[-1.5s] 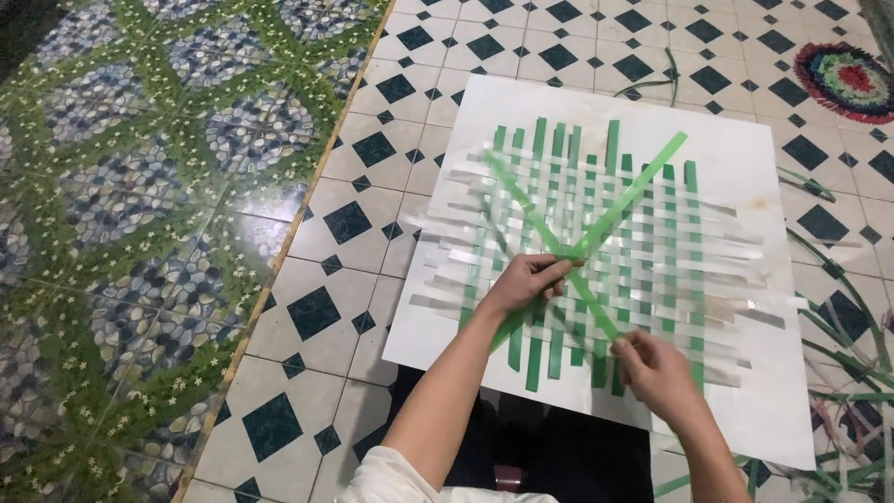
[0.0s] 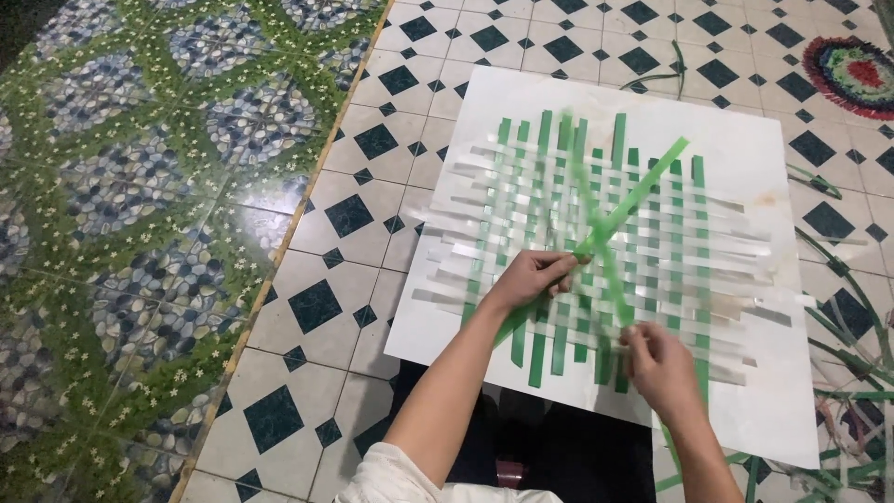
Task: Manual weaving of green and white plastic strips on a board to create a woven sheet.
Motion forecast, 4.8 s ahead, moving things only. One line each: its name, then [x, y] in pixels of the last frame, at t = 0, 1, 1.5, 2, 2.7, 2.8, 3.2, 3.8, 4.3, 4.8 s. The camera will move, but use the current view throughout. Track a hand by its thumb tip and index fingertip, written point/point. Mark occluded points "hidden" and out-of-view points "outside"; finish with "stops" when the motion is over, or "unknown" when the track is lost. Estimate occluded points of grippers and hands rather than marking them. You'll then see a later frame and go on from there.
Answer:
light green plastic strip: [615, 284] [605, 281] [587, 283] [598, 277] [585, 282] [607, 279] [592, 282] [605, 286] [593, 289] [588, 289]
left hand: [574, 263]/[585, 261] [575, 262]/[586, 260] [576, 263]/[587, 261] [575, 263]/[586, 262] [575, 262]/[588, 259] [576, 262]/[588, 262] [574, 262]/[584, 262] [576, 263]/[586, 263] [577, 263]/[588, 262] [576, 263]/[574, 285]
right hand: [630, 329]/[618, 341] [624, 331]/[608, 338] [614, 340]/[602, 348] [622, 328]/[609, 348] [611, 332]/[606, 349] [622, 331]/[609, 341] [619, 337]/[608, 346] [622, 337]/[611, 347] [617, 342]/[606, 350] [610, 345]/[600, 359]

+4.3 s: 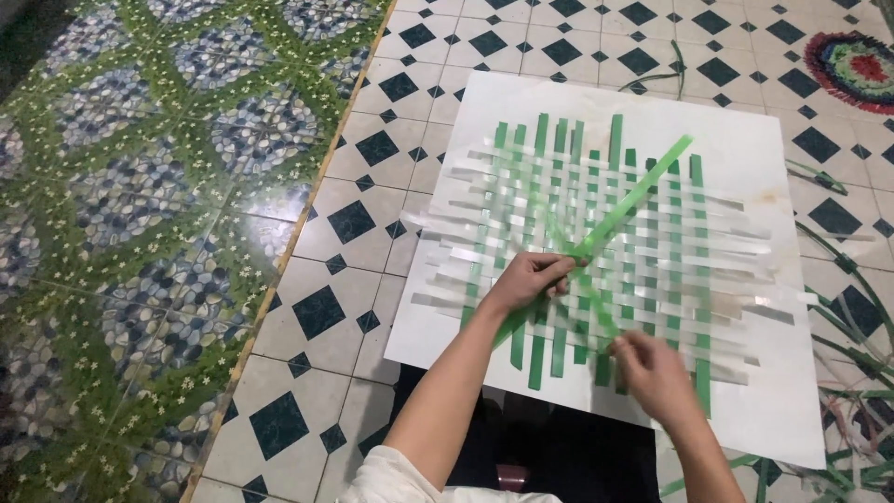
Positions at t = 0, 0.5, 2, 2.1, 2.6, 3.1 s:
light green plastic strip: [590, 289] [585, 290] [631, 279] [603, 290] [592, 283] [622, 281]
left hand: [572, 264]/[584, 263] [572, 264]/[570, 286] [569, 264]/[581, 263] stops
right hand: [615, 342]/[604, 351] [608, 345]/[598, 360] [645, 329]/[628, 350] [626, 339]/[615, 359] [628, 336]/[614, 356] [641, 332]/[628, 352]

